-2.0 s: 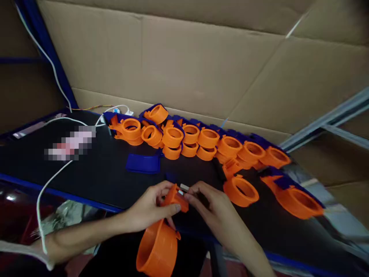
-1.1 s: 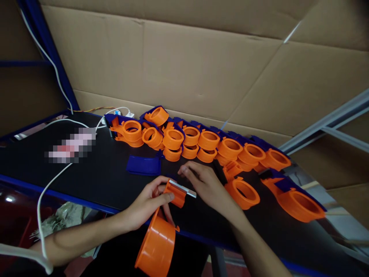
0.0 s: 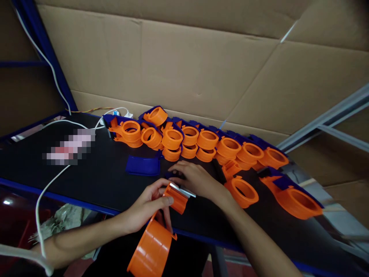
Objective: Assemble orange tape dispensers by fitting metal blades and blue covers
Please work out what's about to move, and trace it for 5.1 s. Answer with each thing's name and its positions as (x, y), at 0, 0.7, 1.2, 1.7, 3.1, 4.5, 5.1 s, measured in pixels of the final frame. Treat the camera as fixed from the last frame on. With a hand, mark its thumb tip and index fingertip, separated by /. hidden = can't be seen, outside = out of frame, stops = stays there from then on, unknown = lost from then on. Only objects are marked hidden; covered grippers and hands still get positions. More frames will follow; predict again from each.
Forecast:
orange tape dispenser body: (156, 235) (160, 229) (172, 219) (171, 221) (154, 224) (165, 231) (163, 225)
serrated metal blade: (179, 190) (175, 182) (163, 172) (161, 172) (154, 172) (165, 181) (160, 175)
small black plate: hidden (211, 170) (175, 175) (161, 178) (154, 177) (165, 187) (160, 181)
left hand: (175, 197)/(177, 187) (171, 189)/(173, 184) (169, 182)/(163, 175) (167, 181)/(162, 178) (158, 176)/(157, 176) (172, 186)/(170, 182) (165, 179)/(165, 177)
right hand: (171, 177)/(169, 172) (208, 171)/(205, 163) (177, 176)/(173, 171) (166, 178)/(164, 175) (177, 176)/(170, 166) (176, 179)/(169, 177) (177, 184)/(168, 172)

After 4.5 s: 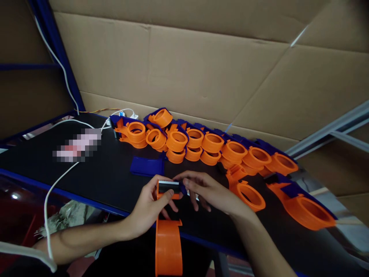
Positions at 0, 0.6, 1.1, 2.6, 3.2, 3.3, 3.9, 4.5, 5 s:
orange tape dispenser body: (168, 232) (166, 226) (162, 228) (157, 228) (165, 231) (165, 232) (165, 239) (165, 243) (185, 248)
serrated metal blade: (168, 182) (163, 176) (163, 175) (164, 177) (164, 178) (165, 179) (167, 186) (168, 192) (178, 189)
small black plate: (168, 189) (163, 182) (164, 181) (164, 181) (164, 184) (165, 186) (167, 193) (168, 198) (179, 197)
small blue side cap: (183, 187) (179, 182) (175, 184) (176, 186) (176, 186) (177, 188) (180, 199) (180, 206) (195, 202)
left hand: (176, 187)/(173, 183) (169, 180)/(169, 178) (167, 179)/(169, 178) (168, 186)/(170, 178) (171, 189)/(171, 182) (173, 190)/(171, 182) (175, 196)/(171, 189) (175, 203)/(172, 193) (171, 199)/(186, 180)
right hand: (180, 180)/(173, 179) (180, 186)/(172, 174) (177, 192)/(174, 169) (178, 192)/(174, 176) (179, 195)/(173, 174) (181, 195)/(174, 175) (184, 205)/(177, 185) (185, 211)/(180, 194) (194, 211)/(189, 188)

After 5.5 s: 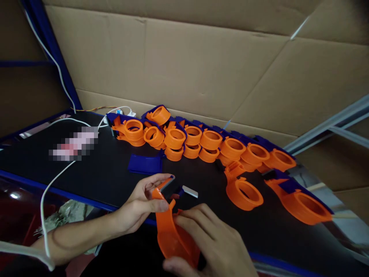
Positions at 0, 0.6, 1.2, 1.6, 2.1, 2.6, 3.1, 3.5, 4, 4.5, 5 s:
orange tape dispenser body: (172, 227) (151, 209) (149, 236) (156, 223) (174, 200) (172, 200) (169, 214) (170, 219) (181, 210) (284, 201) (277, 199)
serrated metal blade: (165, 183) (172, 192) (180, 201) (172, 179) (148, 171) (150, 175) (155, 211) (157, 215) (153, 186) hidden hidden
small blue side cap: (179, 192) hidden hidden (153, 187) (153, 183) (157, 189) (165, 235) (164, 243) (161, 201) hidden hidden
blue plastic cover: (145, 164) (145, 164) (136, 161) (158, 139) (183, 180) (179, 187) (193, 219) (191, 224) (188, 203) (285, 180) (280, 180)
left hand: (166, 200)/(169, 175) (144, 161)/(161, 164) (163, 194)/(180, 211) (156, 174)/(181, 178) (160, 184)/(155, 168) (166, 194)/(159, 170) (176, 243)/(168, 190) (170, 249)/(174, 195) (171, 207)/(166, 175) (179, 204)/(186, 198) (179, 205)/(187, 204)
right hand: (167, 254)/(172, 225) (181, 169)/(171, 187) (139, 170)/(141, 152) (155, 144)/(158, 148) (190, 190)/(181, 161) (179, 195)/(177, 168) (185, 200)/(187, 196) (186, 206)/(190, 200) (196, 223)/(190, 199) (289, 193)/(299, 196) (254, 194)/(254, 184)

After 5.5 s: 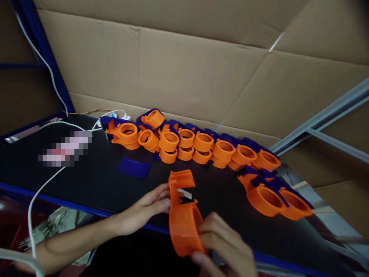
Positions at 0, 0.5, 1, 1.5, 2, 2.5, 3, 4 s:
orange tape dispenser body: (184, 216) (155, 211) (158, 223) (161, 232) (159, 231) (160, 233) (159, 229) (169, 221)
serrated metal blade: (184, 193) (184, 192) (193, 186) (182, 187) (182, 187) (179, 190) (173, 183) (167, 177)
small black plate: (210, 165) (210, 165) (210, 165) (210, 165) (210, 165) (210, 165) (203, 169) (188, 176)
left hand: (171, 199)/(182, 184) (158, 176)/(162, 183) (167, 184)/(171, 186) (175, 198)/(177, 191) (175, 197)/(176, 191) (174, 197)/(175, 191) (168, 187)/(171, 184) (166, 183)/(164, 179)
right hand: (194, 249)/(194, 249) (188, 197)/(183, 193) (197, 184)/(197, 189) (188, 187)/(188, 193) (188, 188)/(188, 193) (186, 189)/(185, 193) (201, 161)/(200, 160) (188, 180)/(190, 169)

